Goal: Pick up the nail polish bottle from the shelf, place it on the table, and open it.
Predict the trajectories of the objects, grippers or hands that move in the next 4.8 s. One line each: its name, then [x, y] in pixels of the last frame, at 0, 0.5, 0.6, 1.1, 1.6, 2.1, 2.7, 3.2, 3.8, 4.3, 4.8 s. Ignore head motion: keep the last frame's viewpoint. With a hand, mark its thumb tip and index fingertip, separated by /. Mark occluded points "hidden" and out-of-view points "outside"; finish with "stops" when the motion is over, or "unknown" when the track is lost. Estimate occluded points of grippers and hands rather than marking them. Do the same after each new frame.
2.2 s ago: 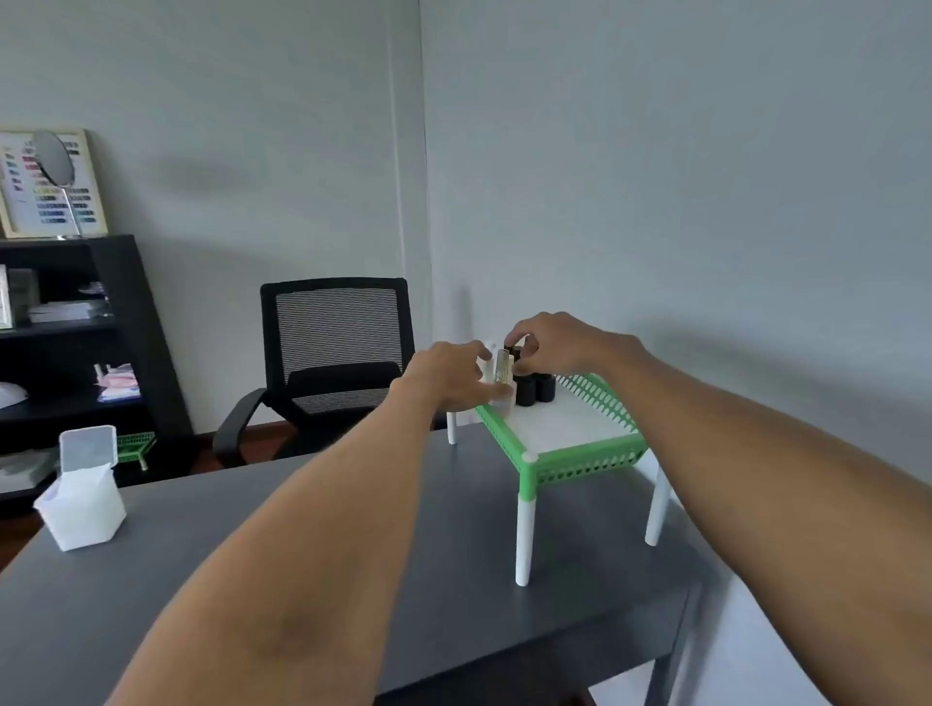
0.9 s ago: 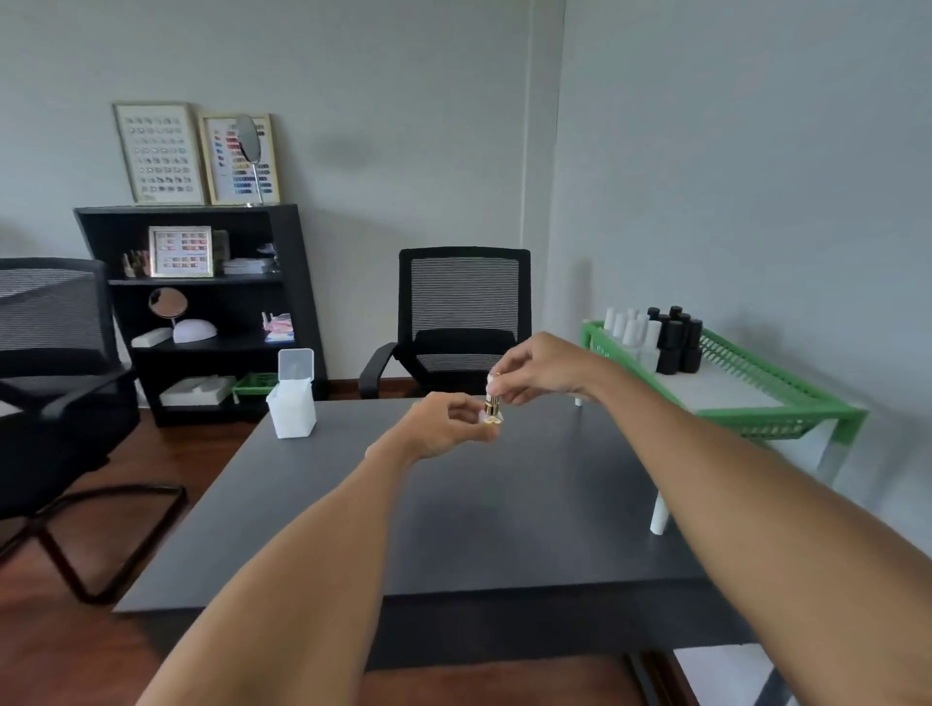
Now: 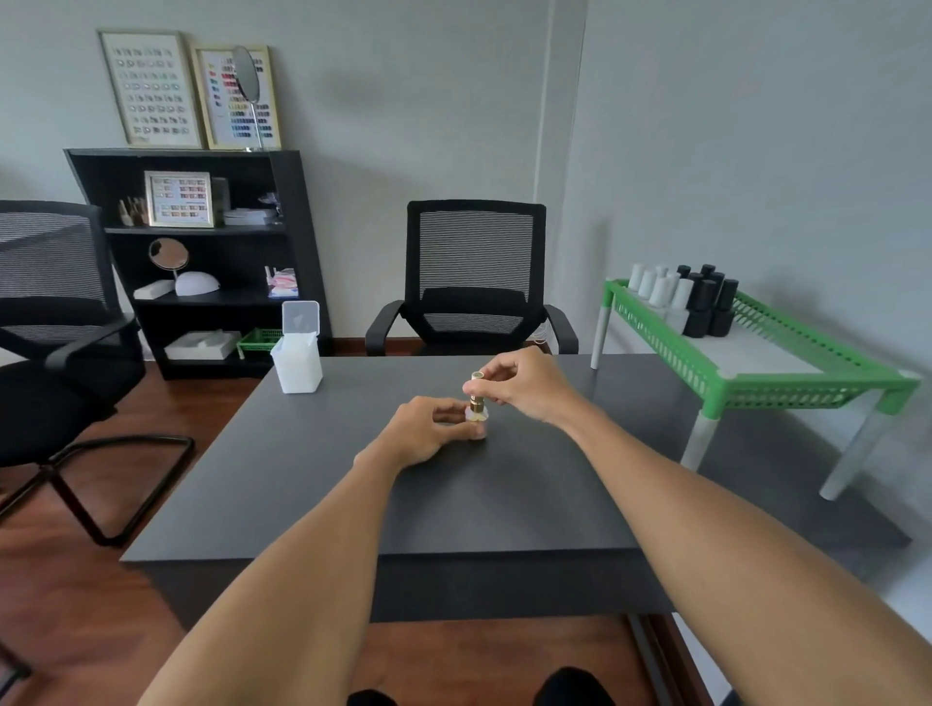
gold nail polish cap with brush: [476, 396] [476, 393] [475, 395] [477, 396] [475, 395] [477, 392] [478, 389] [482, 385] [502, 385] [526, 386] [525, 383]
right hand: [463, 387]/[474, 388] [460, 394]/[467, 382] [462, 391]/[472, 384] [458, 388]/[473, 378] [459, 390]/[469, 383] [470, 385]/[467, 380] [453, 388]/[475, 385] [478, 381]/[476, 384] [507, 374]/[505, 382] [531, 392]/[515, 384] [524, 388]/[513, 384]

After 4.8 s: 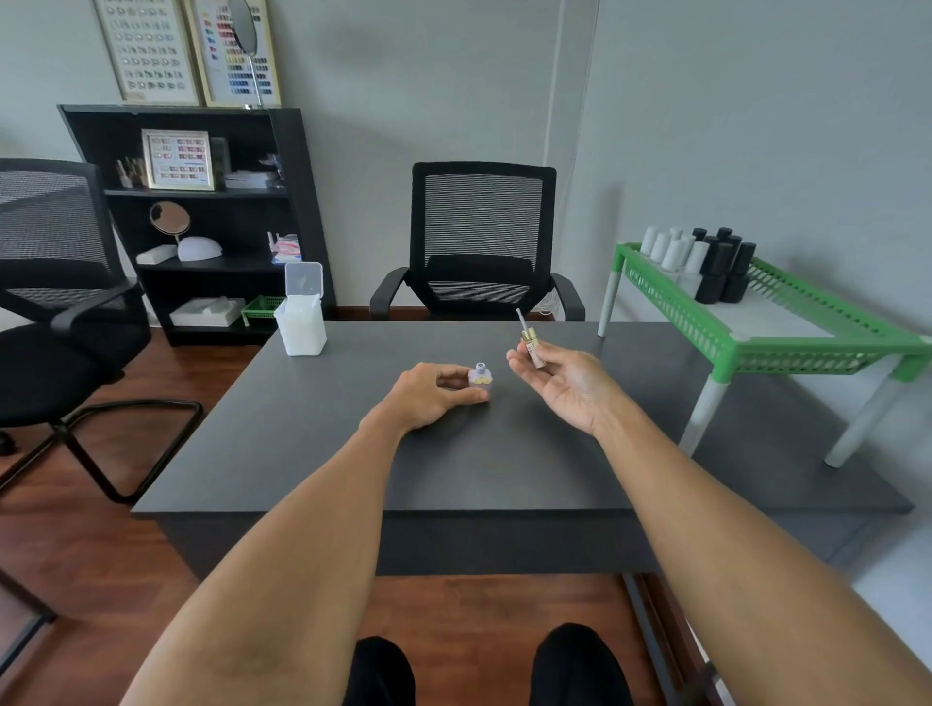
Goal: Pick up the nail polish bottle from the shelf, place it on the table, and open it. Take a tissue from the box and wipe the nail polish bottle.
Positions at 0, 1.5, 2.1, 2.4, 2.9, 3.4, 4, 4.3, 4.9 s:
gold nail polish cap with brush: [532, 346] [517, 381] stops
small white tissue: hidden hidden hidden hidden hidden hidden [301, 299] [305, 292] [323, 280]
left hand: [487, 393]/[482, 379] [481, 400]/[475, 381] [474, 405]/[466, 375] [416, 402]/[416, 373] [318, 355]/[291, 341] [312, 333]/[268, 323] [321, 333]/[284, 322] [321, 334]/[283, 322] [318, 342]/[271, 332]
right hand: [530, 352]/[519, 347] [516, 397]/[515, 380] [527, 403]/[521, 366] [561, 349]/[553, 330] [396, 271]/[386, 266] [315, 293]/[318, 291] [318, 296]/[317, 301] [320, 282]/[318, 282] [329, 272]/[324, 256]

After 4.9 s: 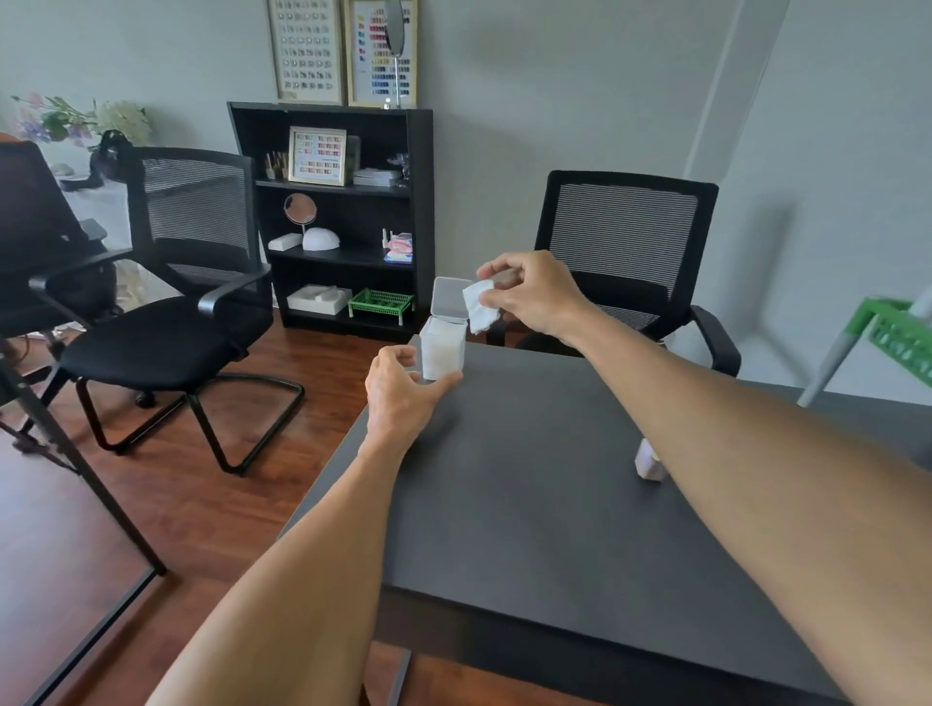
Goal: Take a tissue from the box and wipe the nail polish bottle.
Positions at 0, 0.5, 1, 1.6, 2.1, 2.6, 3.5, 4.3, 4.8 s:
small lilac nail polish bottle: [648, 461] [648, 461] [648, 461] [658, 453] [680, 444] [700, 458] [692, 461] [678, 469] [676, 469]
small white tissue: [481, 306] [579, 310] [711, 410] [737, 434] [730, 424] [723, 443] [702, 446] [700, 469] [700, 464]
left hand: [460, 373]/[410, 353] [530, 422]/[486, 403] [699, 492]/[642, 432] [676, 482]/[651, 450] [701, 480]/[672, 447] [725, 492]/[692, 460] [711, 492]/[690, 464] [697, 506]/[682, 485] [706, 503]/[680, 478]
right hand: [490, 299]/[484, 279] [599, 299]/[588, 290] [730, 397]/[716, 392] [751, 436]/[742, 415] [745, 423]/[741, 416] [728, 429]/[718, 456] [716, 465]/[694, 459] [694, 462]/[692, 472] [681, 454]/[688, 468]

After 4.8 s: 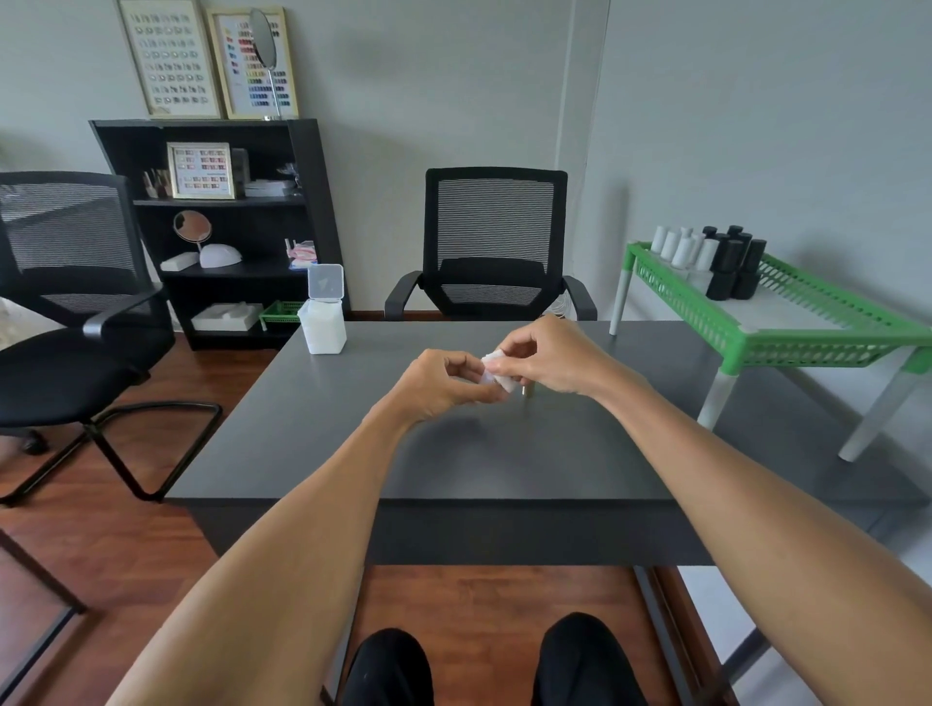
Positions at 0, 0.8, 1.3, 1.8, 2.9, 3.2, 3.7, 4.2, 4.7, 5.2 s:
small white tissue: [499, 368] [496, 370] [481, 358] [493, 371] [494, 355] stops
left hand: [507, 395]/[495, 384] [500, 397]/[487, 389] [487, 391]/[475, 382] [501, 400]/[490, 393] [497, 398]/[491, 383] stops
right hand: [486, 363]/[494, 373] [485, 368]/[493, 372] [486, 371]/[478, 359] [487, 371]/[490, 376] [491, 360]/[493, 361] stops

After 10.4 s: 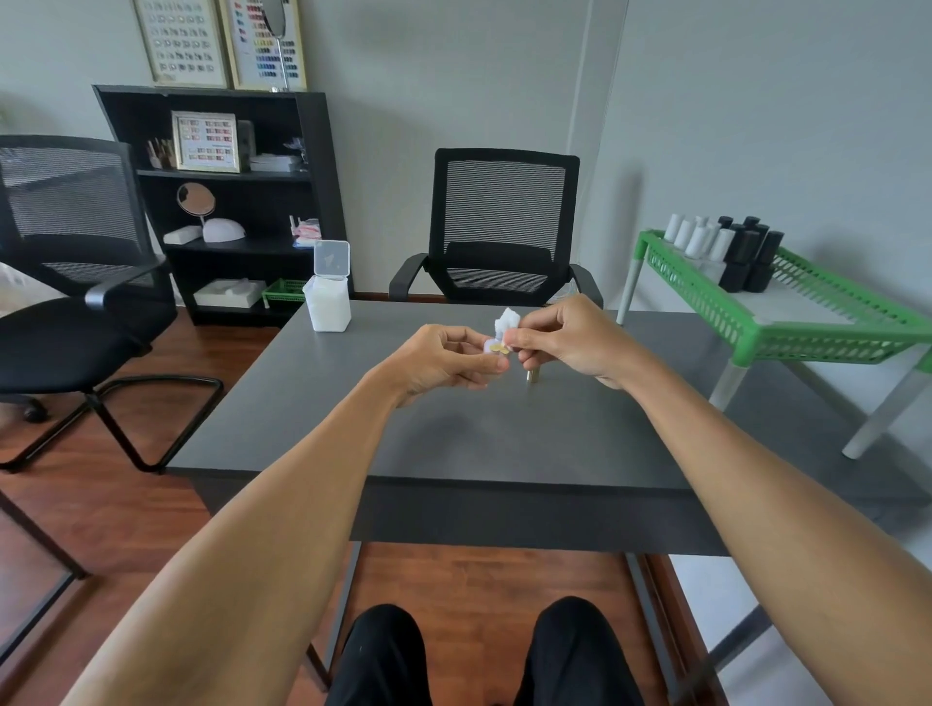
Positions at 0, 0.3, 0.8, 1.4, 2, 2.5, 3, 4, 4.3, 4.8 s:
left hand: [509, 363]/[503, 354] [506, 357]/[501, 350] [495, 357]/[506, 347] [502, 360]/[504, 341] [490, 365]/[505, 356] [487, 368]/[502, 357] [488, 371]/[504, 361] [491, 372]/[501, 365] [495, 377]/[501, 364] [517, 352]/[493, 332]
right hand: [505, 338]/[507, 348] [504, 334]/[502, 335] [509, 334]/[492, 331] [510, 326]/[500, 317] [511, 347]/[492, 327] [519, 352]/[489, 325] [506, 351]/[491, 338] [502, 350]/[488, 334] [503, 347]/[490, 333] [506, 331]/[501, 317]

